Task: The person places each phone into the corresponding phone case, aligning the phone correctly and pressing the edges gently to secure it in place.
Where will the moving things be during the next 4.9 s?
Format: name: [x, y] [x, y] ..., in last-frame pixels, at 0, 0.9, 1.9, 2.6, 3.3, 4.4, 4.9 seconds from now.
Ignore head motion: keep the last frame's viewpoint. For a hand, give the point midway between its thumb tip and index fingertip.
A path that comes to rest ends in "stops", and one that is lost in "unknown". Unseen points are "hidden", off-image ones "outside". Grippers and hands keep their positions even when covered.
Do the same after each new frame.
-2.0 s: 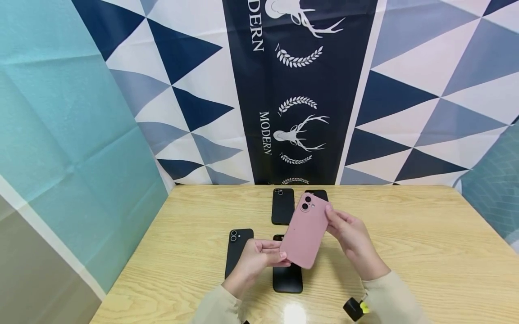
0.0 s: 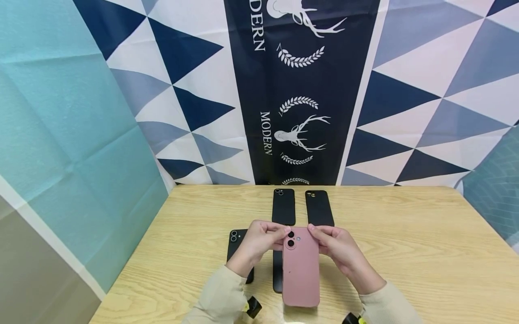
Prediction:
phone in pink case: [301, 265] [302, 264] [302, 249] [315, 249] [349, 264] [351, 270] [351, 270]
black phone: [279, 266] [279, 266] [279, 266] [279, 266] [289, 258] stops
left hand: [300, 231] [298, 227] [300, 241] [305, 241] [301, 263] [299, 272] [300, 272]
right hand: [314, 229] [315, 243] [320, 234] [331, 250] [363, 264] [371, 257] [336, 224]

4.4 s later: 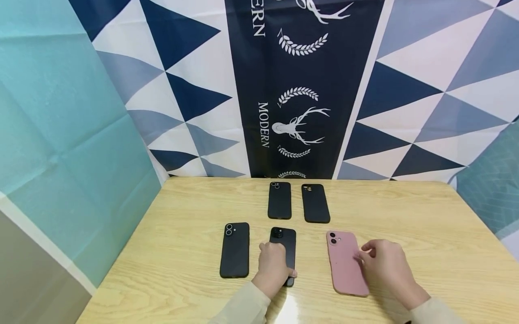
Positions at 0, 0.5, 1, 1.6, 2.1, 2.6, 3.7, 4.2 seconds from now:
black phone: [283, 254] [284, 255] [282, 256] [285, 256] [283, 257] [282, 258] [279, 245] [276, 240]
black phone case: [315, 203] [315, 203] [315, 203] [314, 204] [318, 205] [320, 206] [321, 207] [313, 215]
left hand: [295, 267] [296, 267] [294, 263] [294, 262] [290, 259] [284, 252] [275, 241] [274, 236]
right hand: [367, 253] [333, 219] [321, 211] [323, 210] [327, 211] [337, 208] [341, 211] [334, 217]

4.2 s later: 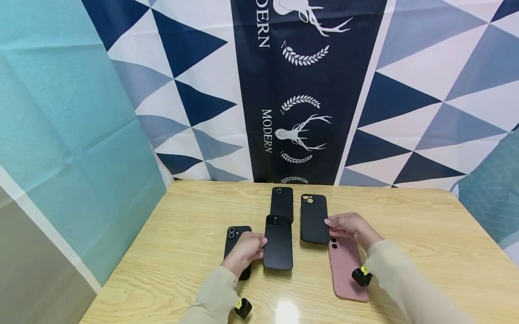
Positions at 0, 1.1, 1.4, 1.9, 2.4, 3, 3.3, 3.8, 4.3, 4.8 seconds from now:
black phone case: [315, 219] [303, 235] [300, 237] [296, 239] [295, 237] [294, 236] [293, 235] stops
left hand: [276, 239] [282, 237] [282, 236] [285, 237] [286, 235] [288, 235] [288, 233] [293, 233] stops
right hand: [335, 222] [321, 239] [319, 242] [315, 243] [315, 241] [316, 239] [313, 237] [313, 237] [310, 257] [310, 258]

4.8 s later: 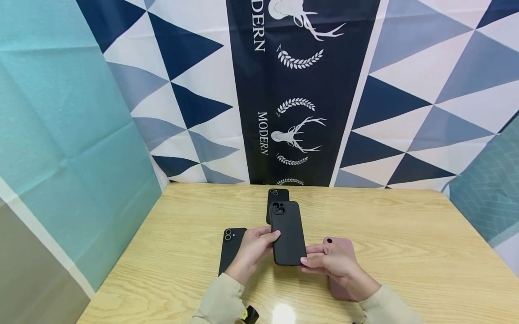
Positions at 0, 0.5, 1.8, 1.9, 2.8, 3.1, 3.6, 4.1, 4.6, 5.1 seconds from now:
black phone case: [288, 233] [296, 220] [294, 230] [294, 230] [293, 240] [291, 242] [287, 235] [290, 239] [289, 242] [286, 242]
left hand: [288, 230] [293, 238] [292, 249] [292, 250] [290, 243] [289, 240] [285, 234] [287, 237] [288, 225] [285, 223]
right hand: [306, 258] [315, 246] [311, 254] [313, 248] [311, 246] [311, 247] [309, 235] [311, 228] stops

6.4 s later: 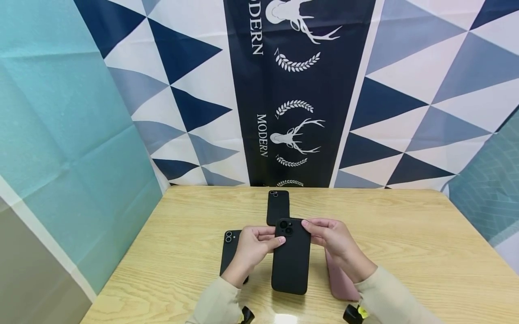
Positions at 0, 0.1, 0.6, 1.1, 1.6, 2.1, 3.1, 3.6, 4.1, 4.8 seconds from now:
black phone case: [291, 255] [291, 255] [289, 255] [290, 262] [287, 256] [291, 254] [294, 241] [291, 236] stops
left hand: [291, 234] [291, 234] [290, 223] [288, 227] [284, 221] [286, 221] [290, 233] [287, 229] [289, 231] [291, 239]

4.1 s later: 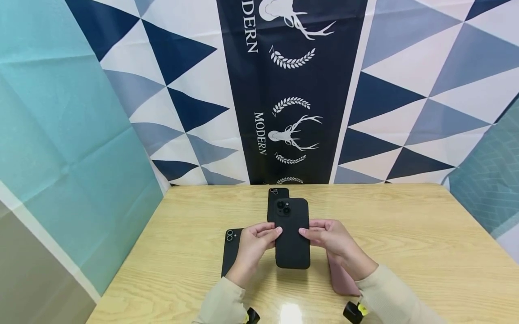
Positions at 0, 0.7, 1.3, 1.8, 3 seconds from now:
black phone case: [292, 233] [292, 233] [291, 238] [289, 252] [290, 258]
left hand: [288, 228] [291, 236] [289, 243] [289, 258] [288, 261]
right hand: [307, 227] [308, 228] [307, 241] [307, 256] [307, 261]

